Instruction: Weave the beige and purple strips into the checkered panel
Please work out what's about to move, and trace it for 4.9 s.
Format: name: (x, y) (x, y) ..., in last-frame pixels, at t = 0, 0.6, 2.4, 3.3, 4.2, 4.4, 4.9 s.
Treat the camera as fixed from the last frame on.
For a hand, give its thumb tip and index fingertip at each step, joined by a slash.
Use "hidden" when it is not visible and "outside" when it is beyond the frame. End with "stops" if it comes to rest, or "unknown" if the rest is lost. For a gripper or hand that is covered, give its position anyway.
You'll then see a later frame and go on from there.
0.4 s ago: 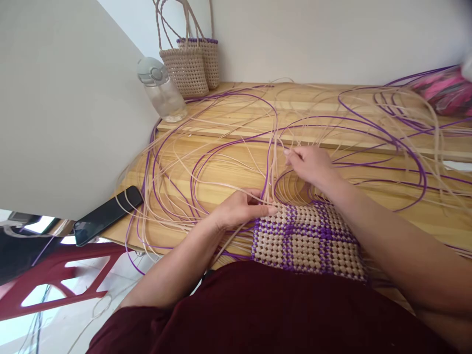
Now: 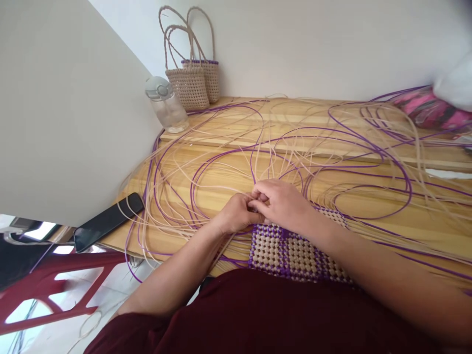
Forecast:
beige weaving strip: (254, 189) (342, 160) (337, 126) (262, 190) (267, 202) (285, 206) (354, 213)
left hand: (272, 222)/(267, 217) (275, 219)/(266, 211) (276, 217)/(266, 213) (275, 219)/(265, 211) (277, 213)/(272, 212) stops
right hand: (253, 204)/(256, 201) (341, 161)/(349, 166) (341, 120)/(343, 124) (269, 193)/(261, 195) (271, 220)/(262, 201) (293, 209)/(291, 207) (351, 203)/(360, 206)

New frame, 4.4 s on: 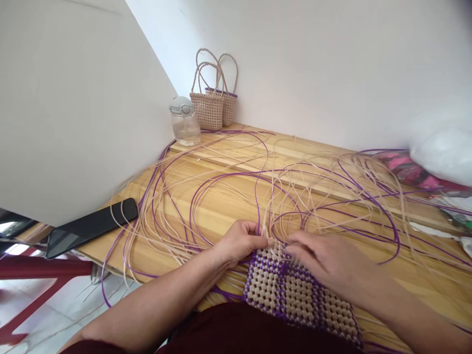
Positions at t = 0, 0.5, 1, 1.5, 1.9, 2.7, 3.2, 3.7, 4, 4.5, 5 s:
beige and purple checkered woven panel: (301, 291) (298, 287) (298, 286) (297, 283) (297, 283) (298, 283) (297, 286) (296, 283) (295, 283) (295, 280) (296, 286)
beige weaving strip: (285, 240) (347, 257) (273, 253) (270, 217) (268, 216) (268, 231) (270, 243) (270, 246) (268, 248) (271, 264) (278, 270)
left hand: (279, 245)/(269, 244) (278, 243)/(267, 243) (279, 244)/(268, 242) (277, 244)/(265, 242) (277, 245)/(266, 242) (279, 246)/(270, 240) (277, 238)/(268, 237) (275, 235)/(266, 240) (279, 236)/(265, 239) stops
right hand: (293, 246)/(290, 242) (344, 247)/(352, 250) (294, 234)/(285, 231) (271, 222)/(259, 225) (267, 227)/(260, 230) (268, 223)/(267, 225) (274, 236)/(274, 239) (273, 241)/(280, 243) (274, 244)/(282, 248) (275, 276)/(278, 263) (291, 272)/(289, 275)

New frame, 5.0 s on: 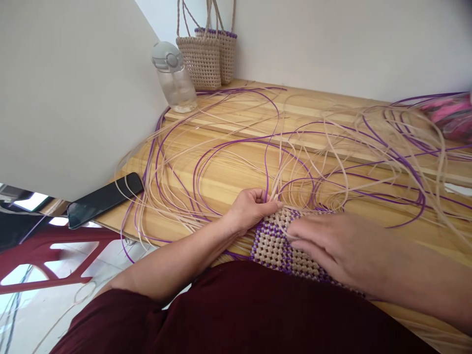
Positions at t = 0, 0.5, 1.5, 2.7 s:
beige weaving strip: (287, 234) (283, 207) (325, 104) (279, 196)
right hand: (301, 236)/(299, 239) (290, 209)/(293, 215) (330, 121)/(321, 109) (278, 198)/(274, 196)

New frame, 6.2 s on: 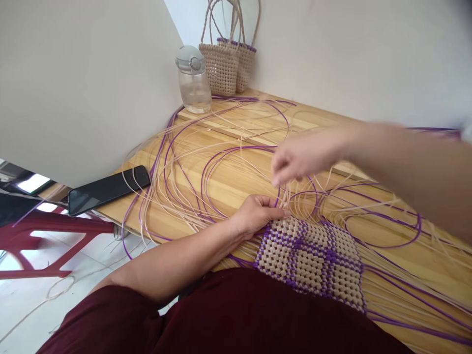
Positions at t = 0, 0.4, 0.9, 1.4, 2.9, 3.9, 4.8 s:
beige and purple checkered woven panel: (310, 261) (312, 257) (313, 253) (316, 251) (314, 255) (315, 257) (316, 260)
beige weaving strip: hidden (261, 195) (253, 197) (286, 202) (290, 223) (287, 189) (305, 188)
left hand: (298, 212)/(282, 214) (299, 215)/(291, 211) (298, 216)/(289, 203) (294, 210)/(288, 209) (296, 212)/(285, 217) (297, 214)/(284, 215) (293, 225)/(281, 215)

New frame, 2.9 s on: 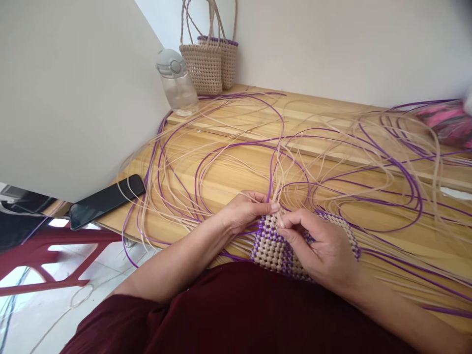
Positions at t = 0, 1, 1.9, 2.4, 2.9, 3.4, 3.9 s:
beige weaving strip: (280, 216) (278, 182) (294, 180) (339, 161) (276, 195) (291, 174) (279, 192)
left hand: (284, 205)/(276, 211) (285, 207)/(276, 209) (282, 218)/(273, 209) (284, 214)/(268, 207) (283, 214)/(267, 203) (279, 214)/(258, 211) (282, 214)/(270, 214)
right hand: (283, 230)/(285, 233) (277, 177)/(286, 185) (300, 167)/(302, 173) (336, 165)/(339, 163) (279, 196)/(278, 197) (286, 174)/(303, 156) (288, 190)/(282, 189)

